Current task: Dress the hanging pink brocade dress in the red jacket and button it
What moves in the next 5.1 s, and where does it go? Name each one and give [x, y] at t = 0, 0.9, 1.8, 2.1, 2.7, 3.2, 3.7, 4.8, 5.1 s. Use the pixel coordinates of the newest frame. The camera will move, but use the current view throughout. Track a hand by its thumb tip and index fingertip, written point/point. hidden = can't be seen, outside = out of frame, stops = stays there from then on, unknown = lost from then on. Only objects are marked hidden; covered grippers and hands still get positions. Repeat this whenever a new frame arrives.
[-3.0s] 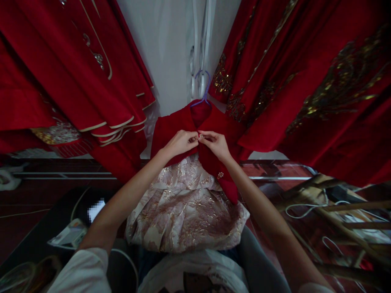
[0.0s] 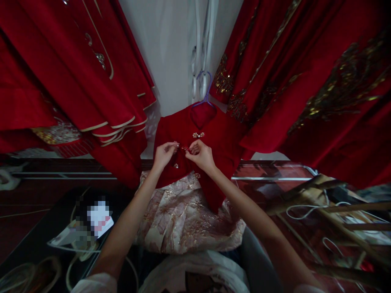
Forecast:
left hand: [177, 145]/[177, 145] [177, 147]/[175, 145] [180, 173]/[180, 170] [183, 174]/[181, 171] [182, 173]/[181, 170] [181, 174]/[182, 171] [181, 173]/[180, 170] [177, 148]/[179, 144] [180, 147]/[179, 146]
right hand: [187, 151]/[191, 148] [180, 145]/[180, 144] [194, 172]/[195, 166] [186, 174]/[189, 169] [186, 170]/[185, 168] [187, 171]/[184, 168] [199, 161]/[195, 159] [188, 172]/[187, 170] [189, 173]/[188, 170]

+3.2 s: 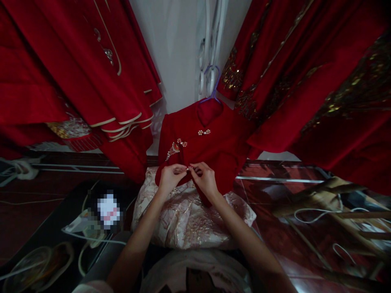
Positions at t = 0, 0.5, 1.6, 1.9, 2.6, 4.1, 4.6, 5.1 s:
red jacket: [200, 146] [201, 147] [201, 147] [202, 147] [204, 148] [208, 121] [174, 150] [174, 150]
pink brocade dress: [192, 213] [192, 213] [192, 213] [192, 213] [192, 213] [192, 213] [201, 192] [197, 194]
left hand: [186, 172]/[187, 169] [186, 170]/[185, 167] [183, 145]/[185, 141] [185, 145]/[185, 143] [205, 136]/[207, 132] unknown
right hand: [192, 168]/[189, 166] [205, 159]/[201, 157] [193, 170]/[192, 168] [194, 170]/[193, 168] [201, 178]/[200, 175] [239, 115]/[244, 121] [248, 119]/[249, 123] [244, 140]/[248, 144]

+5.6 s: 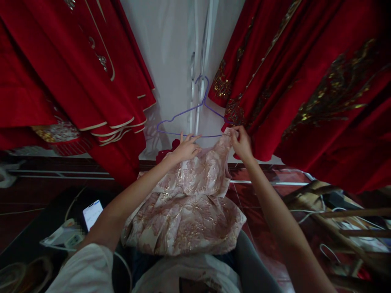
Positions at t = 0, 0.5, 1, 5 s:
red jacket: [166, 153] [166, 153] [166, 153] [172, 145]
left hand: [200, 149]/[199, 152] [199, 154]/[199, 156] [198, 153]/[198, 156] [191, 120]/[182, 124]
right hand: [232, 132]/[232, 133] [255, 137]/[253, 140] unknown

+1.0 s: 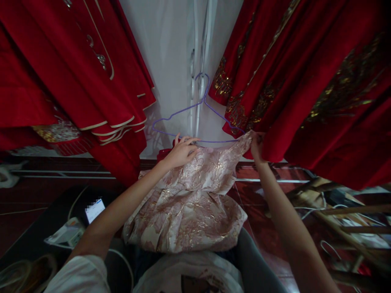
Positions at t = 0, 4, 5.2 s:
red jacket: [165, 153] [172, 144] [186, 140]
left hand: [198, 152]/[198, 154] [191, 118]/[182, 123] [194, 123]/[190, 126]

